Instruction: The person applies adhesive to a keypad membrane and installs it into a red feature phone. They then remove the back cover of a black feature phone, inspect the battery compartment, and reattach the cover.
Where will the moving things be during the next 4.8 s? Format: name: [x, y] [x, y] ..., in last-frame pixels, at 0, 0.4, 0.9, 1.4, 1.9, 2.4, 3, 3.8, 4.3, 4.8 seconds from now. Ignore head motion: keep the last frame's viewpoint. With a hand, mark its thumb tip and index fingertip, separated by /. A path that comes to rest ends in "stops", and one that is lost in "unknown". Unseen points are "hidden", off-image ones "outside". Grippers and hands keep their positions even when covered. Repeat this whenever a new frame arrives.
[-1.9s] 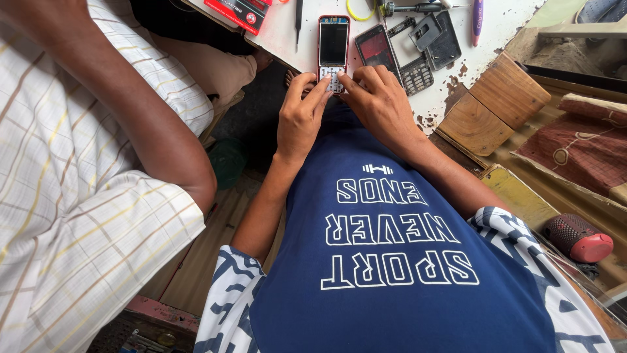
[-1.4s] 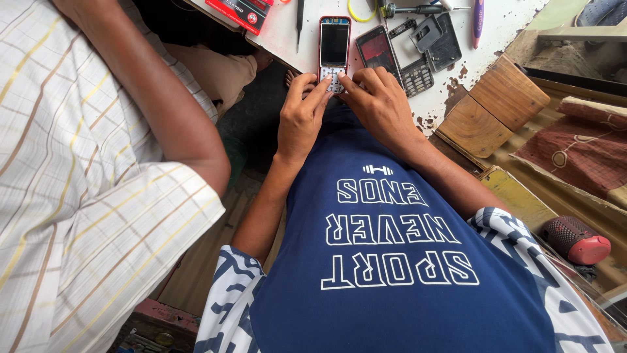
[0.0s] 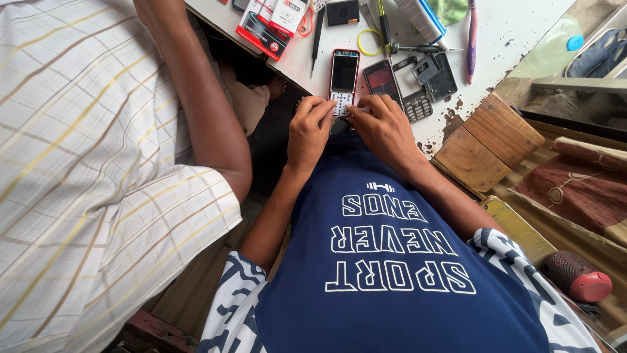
red phone housing frame: [383, 83] [381, 85] [376, 90] [361, 88] [350, 72] [345, 71] [371, 57] [363, 55] [363, 57] [379, 62]
black phone front cover with screen window: [383, 83] [381, 85] [371, 91] [357, 89] [344, 74] [339, 73] hidden hidden hidden hidden
clear plastic bag: [383, 83] [381, 85] [375, 91] [361, 88] [350, 72] [344, 71] [370, 54] [363, 52] [362, 55] [379, 59]
left hand: [334, 110]/[334, 99] [332, 105]/[330, 95] [364, 102]/[342, 55] [370, 106]/[350, 44] [365, 91]/[331, 31] [369, 94]/[329, 32] [373, 99]/[343, 33] [371, 99]/[324, 20] [364, 101]/[325, 13] [384, 105]/[339, 24]
right hand: [353, 121]/[349, 107] [370, 110]/[391, 72] [377, 102]/[381, 75] [378, 96]/[367, 76] [365, 114]/[370, 92] [368, 114]/[372, 95] [394, 96]/[394, 83] [398, 97]/[402, 86] [398, 95]/[404, 93] [391, 98]/[412, 60]

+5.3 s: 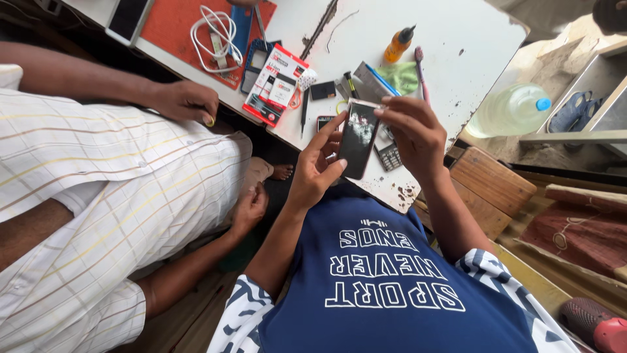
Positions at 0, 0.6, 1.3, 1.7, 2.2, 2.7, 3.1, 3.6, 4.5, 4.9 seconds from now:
red phone housing frame: [359, 140] [344, 160] [344, 163] [353, 154] [352, 141] [349, 140] [352, 139] [349, 146] [409, 114] [397, 126]
black phone back cover: [359, 140] [343, 153] [342, 155] [353, 155] [352, 141] [350, 142] [352, 142] [350, 148] [410, 115] [397, 127]
clear plastic bag: [360, 137] [347, 149] [347, 151] [358, 147] [363, 133] [357, 136] [353, 139] [345, 146] [299, 93] [318, 94]
left hand: [343, 164]/[343, 115] [338, 153]/[346, 132] [342, 159]/[348, 134] [352, 167]/[351, 133] [334, 154]/[336, 130] [326, 155]/[329, 131] [320, 150]/[323, 134] [313, 146]/[317, 140] [277, 113]/[276, 100] [305, 114]/[306, 102]
right hand: [386, 120]/[378, 111] [374, 145]/[373, 138] [364, 155]/[362, 147] [382, 129]/[378, 127] [405, 119]/[404, 119] [396, 127]/[389, 119] [394, 127]/[383, 121] [384, 138]/[374, 131] [445, 121]/[443, 117] [432, 130]/[430, 127]

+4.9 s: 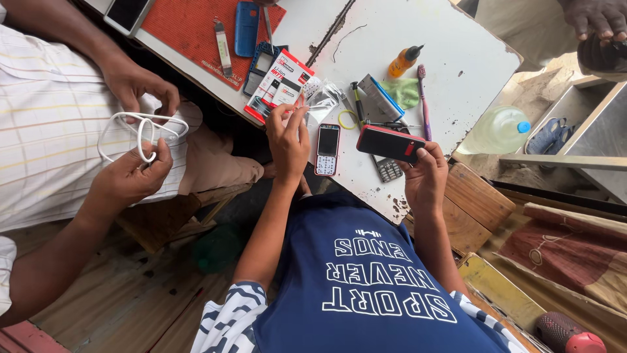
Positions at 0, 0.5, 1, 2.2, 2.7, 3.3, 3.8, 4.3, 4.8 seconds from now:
red phone housing frame: [391, 143] [379, 149] [349, 147] [332, 163] [332, 166] [334, 209] [339, 209] [344, 211] [324, 191]
black phone back cover: [391, 144] [379, 151] [355, 147] [335, 161] hidden hidden hidden hidden [355, 181]
black phone front cover with screen window: hidden hidden hidden [327, 166] [328, 169] [330, 210] [332, 211] [338, 212] hidden
clear plastic bag: [315, 105] [311, 122] stops
left hand: [302, 123]/[305, 111] [356, 157]/[350, 129] [353, 165]/[333, 112] [346, 178]/[317, 134] [345, 179]/[318, 137] [350, 228]/[326, 183] [350, 238]/[330, 183] [352, 237]/[338, 185] [319, 198]/[310, 159]
right hand: [423, 150]/[421, 147] [414, 146]/[409, 140] [372, 160]/[369, 139] [351, 188]/[355, 182] [352, 195]/[350, 185] [345, 230]/[334, 197] [343, 209]/[336, 188] [346, 192]/[345, 187] [361, 163]/[362, 158]

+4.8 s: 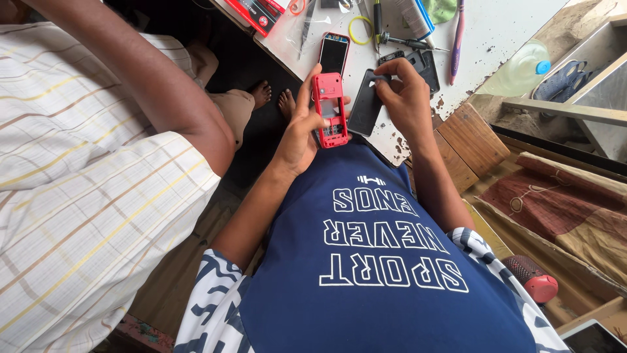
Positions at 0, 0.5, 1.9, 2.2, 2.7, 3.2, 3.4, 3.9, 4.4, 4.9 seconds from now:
red phone housing frame: [330, 110] [319, 95] [342, 70] [345, 71] [371, 81] [404, 63] [406, 63] [407, 63] [403, 63] [373, 76]
black phone back cover: [366, 103] [368, 92] [359, 71] stops
black phone front cover with screen window: hidden hidden [337, 73] [338, 72] [371, 81] [404, 63] [406, 63] [407, 63] [403, 63] [373, 76]
dark rubber keypad: [332, 124] [322, 111] [369, 84] stops
left hand: [324, 118]/[316, 66] [298, 78]/[307, 52] [343, 80]/[318, 26] [344, 97]/[320, 25] [363, 111]/[354, 37] [362, 102]/[366, 81] [361, 102]/[366, 82] [360, 99]/[365, 81] [353, 97]/[359, 80] [363, 109]/[347, 47]
right hand: [377, 81]/[379, 73] [376, 70]/[374, 59] [356, 118]/[358, 97] [355, 120]/[360, 99] [379, 93]/[411, 40] [412, 78]/[451, 24] [413, 77]/[454, 25] [417, 77]/[458, 29] [412, 78]/[455, 32] [377, 95]/[415, 40]

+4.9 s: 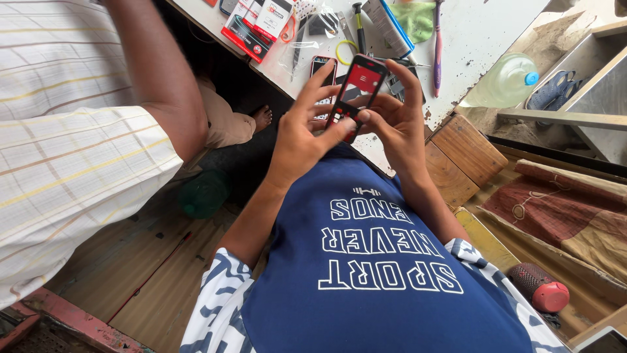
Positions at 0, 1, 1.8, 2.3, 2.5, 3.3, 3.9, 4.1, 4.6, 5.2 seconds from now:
red phone housing frame: [357, 96] [327, 85] [320, 146] [331, 149] [334, 152] [343, 152] [339, 174] [338, 167] [343, 158] [337, 155]
black phone front cover with screen window: [357, 96] [323, 87] [315, 148] [328, 150] [331, 153] [342, 153] [339, 174] [337, 167] [341, 158] [335, 155]
left hand: [349, 127]/[331, 71] [341, 118]/[301, 51] [331, 168]/[299, 117] [348, 178]/[321, 115] [351, 186]/[329, 117] [328, 185]/[335, 121] [306, 177]/[339, 153] [308, 164]/[337, 138] [359, 182]/[335, 121] [350, 176]/[327, 118]
right hand: [362, 113]/[395, 61] [356, 132]/[351, 106] [344, 176]/[326, 149] [341, 165]/[337, 141] [341, 146]/[340, 121] [372, 146]/[351, 124] [360, 163]/[357, 159] [363, 171]/[355, 145] [354, 157]/[351, 138] [349, 171]/[341, 127]

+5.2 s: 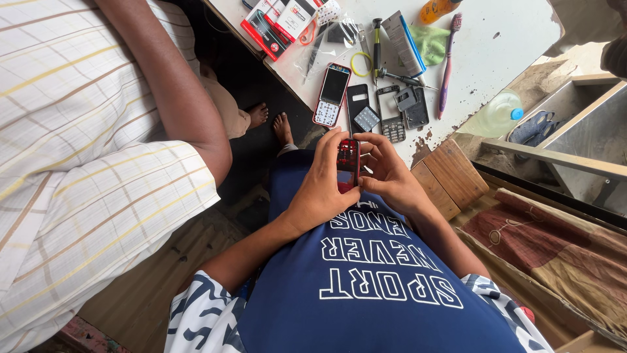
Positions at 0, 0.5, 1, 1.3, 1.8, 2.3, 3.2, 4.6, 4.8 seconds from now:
red phone housing frame: [349, 167] [360, 171] [371, 169] [368, 175] [385, 142] [434, 95] [407, 97] stops
black phone front cover with screen window: [347, 167] [360, 171] [371, 169] [368, 175] [350, 128] [363, 104] [370, 110] stops
left hand: [358, 189]/[345, 129] [364, 196]/[362, 137] [368, 199]/[365, 139] [356, 197]/[364, 152] [348, 151]/[344, 104] [375, 127]/[361, 84] outside outside outside
right hand: [358, 183]/[356, 140] [376, 153]/[376, 146] [401, 161]/[381, 139] [396, 164]/[380, 149] [422, 138]/[415, 124] [461, 123]/[461, 111] [423, 131]/[422, 120] stops

